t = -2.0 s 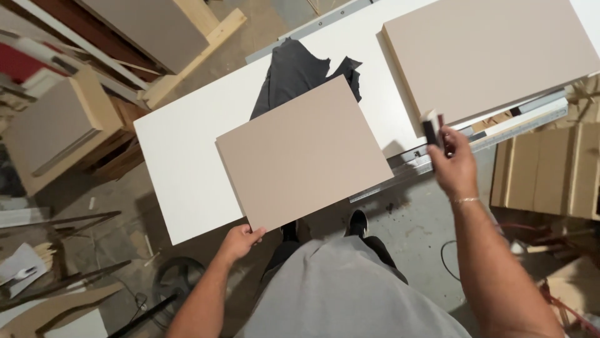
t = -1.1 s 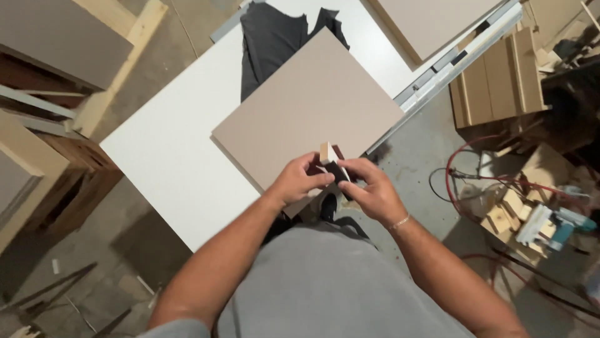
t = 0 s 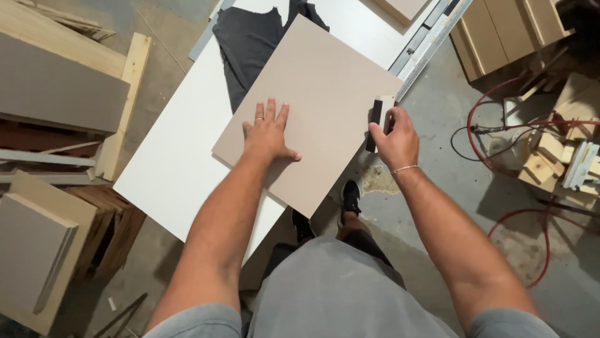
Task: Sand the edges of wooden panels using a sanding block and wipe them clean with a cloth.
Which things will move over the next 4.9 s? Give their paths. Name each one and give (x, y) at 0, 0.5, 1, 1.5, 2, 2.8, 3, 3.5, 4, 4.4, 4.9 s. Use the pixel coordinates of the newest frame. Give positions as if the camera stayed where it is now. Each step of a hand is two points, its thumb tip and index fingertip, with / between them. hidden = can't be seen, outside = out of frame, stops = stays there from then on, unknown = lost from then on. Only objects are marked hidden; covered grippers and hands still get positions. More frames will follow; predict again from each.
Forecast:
beige wooden panel: (307, 115) (304, 111) (303, 111) (307, 108) (311, 111) (314, 113) (315, 112) (315, 114) (316, 112) (319, 109) (313, 116)
sanding block: (380, 122) (323, 191) (344, 151) (403, 77) (432, 54) (376, 104) (342, 142) (344, 155) (310, 213) (335, 171) (380, 99)
right hand: (371, 126)/(388, 116) (320, 200)/(329, 188) (338, 168)/(348, 159) (392, 93)/(403, 83) (422, 73)/(433, 57) (374, 122)/(378, 111) (350, 159)/(350, 147) (343, 176)/(342, 163) (311, 224)/(311, 213) (331, 189)/(337, 175) (374, 118)/(385, 101)

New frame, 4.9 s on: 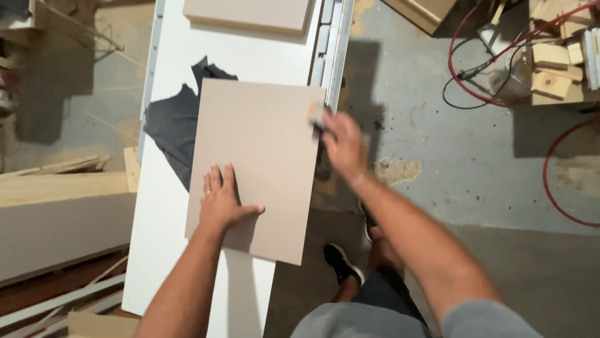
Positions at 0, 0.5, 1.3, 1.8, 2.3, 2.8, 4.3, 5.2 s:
beige wooden panel: (254, 169) (254, 170) (254, 169) (256, 165) (254, 170) (254, 166) (255, 171) (246, 158)
sanding block: (319, 117) (303, 238) (317, 97) (294, 280) (325, 87) (317, 138) outside outside
left hand: (264, 211)/(228, 166) (263, 210)/(227, 165) (261, 211)/(225, 165) (263, 207)/(227, 163) (262, 213)/(226, 167) (261, 212)/(225, 166) (325, 222)/(281, 199) (284, 255)/(272, 216)
right hand: (324, 137)/(322, 117) (316, 236)/(310, 232) (322, 117)/(318, 99) (305, 286)/(298, 275) (327, 104)/(329, 84) (321, 157)/(320, 142) (296, 2)/outside (320, 123)/(286, 121)

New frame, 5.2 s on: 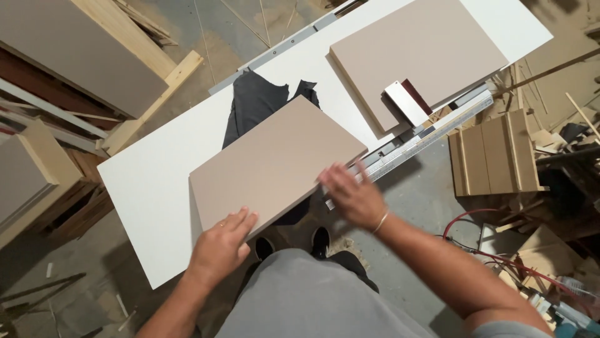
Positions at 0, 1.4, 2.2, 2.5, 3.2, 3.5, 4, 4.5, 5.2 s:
beige wooden panel: (277, 169) (228, 148) (236, 148) (234, 146) (237, 153) (261, 141) (242, 128) (245, 61) (289, 160)
left hand: (237, 244)/(255, 216) (147, 210)/(134, 198) (141, 207)/(128, 196) (125, 205)/(112, 194) (118, 223)/(120, 214) (218, 194)/(199, 150) (205, 142)/(194, 138) (194, 161)/(192, 159) (197, 220)/(221, 215)
right hand: (336, 193)/(320, 175) (203, 161)/(178, 148) (282, 98)/(272, 74) (279, 98)/(273, 72) (297, 111)/(285, 87) (300, 111)/(285, 91) (316, 123)/(336, 94) (309, 127)/(291, 137) (345, 110)/(352, 117)

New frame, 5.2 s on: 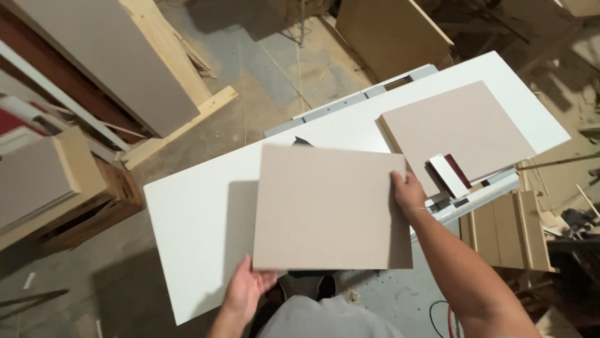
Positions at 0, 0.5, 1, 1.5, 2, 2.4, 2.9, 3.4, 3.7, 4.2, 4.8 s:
beige wooden panel: (333, 208) (313, 223) (308, 226) (303, 226) (316, 224) (315, 221) (317, 217) (317, 219) (316, 220) (313, 221) (318, 219)
sanding block: (448, 176) (448, 176) (438, 162) (454, 170) (437, 266) (396, 246) (326, 274) (276, 306) (307, 288) (421, 234) (359, 259)
left hand: (248, 257)/(268, 254) (274, 288)/(273, 296) (276, 298)/(272, 314) (266, 304)/(268, 312) (290, 265)/(276, 266) (306, 246)/(320, 200) (300, 244)/(317, 198) stops
right hand: (394, 172)/(396, 179) (361, 166)/(369, 177) (413, 169)/(439, 152) (446, 180)/(456, 165) (431, 264)/(435, 254) (386, 255)/(396, 243) (318, 283)/(327, 273) (265, 316)/(275, 307) (296, 294)/(305, 285) (408, 245)/(421, 236) (347, 269)/(359, 260)

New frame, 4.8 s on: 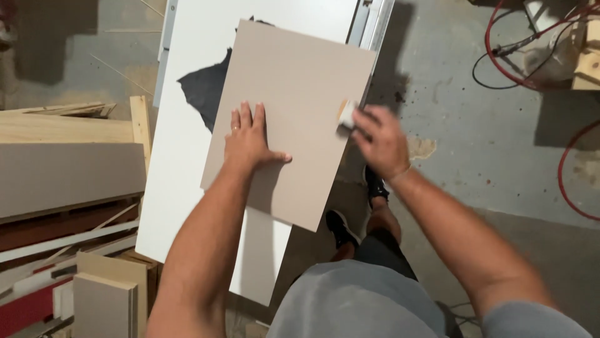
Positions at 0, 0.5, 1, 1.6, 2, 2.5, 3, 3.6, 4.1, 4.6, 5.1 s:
beige wooden panel: (284, 122) (286, 123) (283, 127) (280, 129) (287, 122) (285, 126) (282, 129) (285, 122) (285, 128) (283, 140) (284, 129)
sanding block: (351, 115) (313, 254) (343, 133) (373, 59) (321, 206) (322, 218) (389, 22) (362, 107) (338, 233) (378, 39) outside
left hand: (289, 162)/(260, 106) (292, 161)/(258, 103) (293, 161)/(260, 106) (290, 162)/(259, 107) (291, 163)/(260, 107) (292, 162)/(259, 105) (291, 163)/(258, 108) (291, 163)/(258, 107) (294, 163)/(262, 107) (296, 162)/(275, 127) (324, 183)/(316, 159)
right hand: (353, 134)/(352, 115) (318, 260)/(316, 250) (343, 146)/(341, 133) (376, 78)/(377, 56) (328, 215)/(320, 206) (326, 227)/(322, 217) (390, 46)/(394, 22) (359, 127)/(363, 106) (344, 245)/(339, 232) (384, 58)/(382, 33) (349, 59)/(335, 37)

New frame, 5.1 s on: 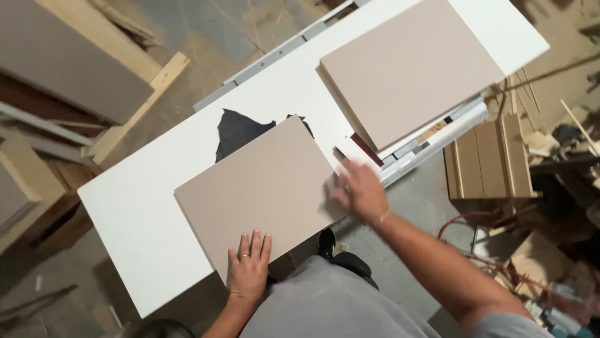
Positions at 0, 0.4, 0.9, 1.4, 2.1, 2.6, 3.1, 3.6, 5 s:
beige wooden panel: (264, 193) (260, 195) (239, 180) (211, 148) (199, 163) (195, 189) (178, 203) (165, 201) (200, 197)
dark gray cloth: (239, 131) (239, 131) (239, 131) (269, 196) (280, 173) (292, 148) (290, 157) (243, 168) (168, 213)
left hand: (259, 254)/(267, 235) (234, 269)/(241, 235) (214, 203)/(201, 204) (198, 157)/(167, 158) (189, 180)/(160, 178) (198, 189)/(184, 190) (178, 216)/(153, 216) (169, 211)/(149, 210) (135, 238)/(129, 235)
right hand: (335, 195)/(336, 178) (339, 202)/(322, 195) (319, 138)/(329, 113) (293, 195)/(301, 195) (363, 191)/(344, 188) (243, 151)/(249, 152) (261, 162)/(274, 156) (228, 196)/(219, 186) (133, 223)/(135, 216)

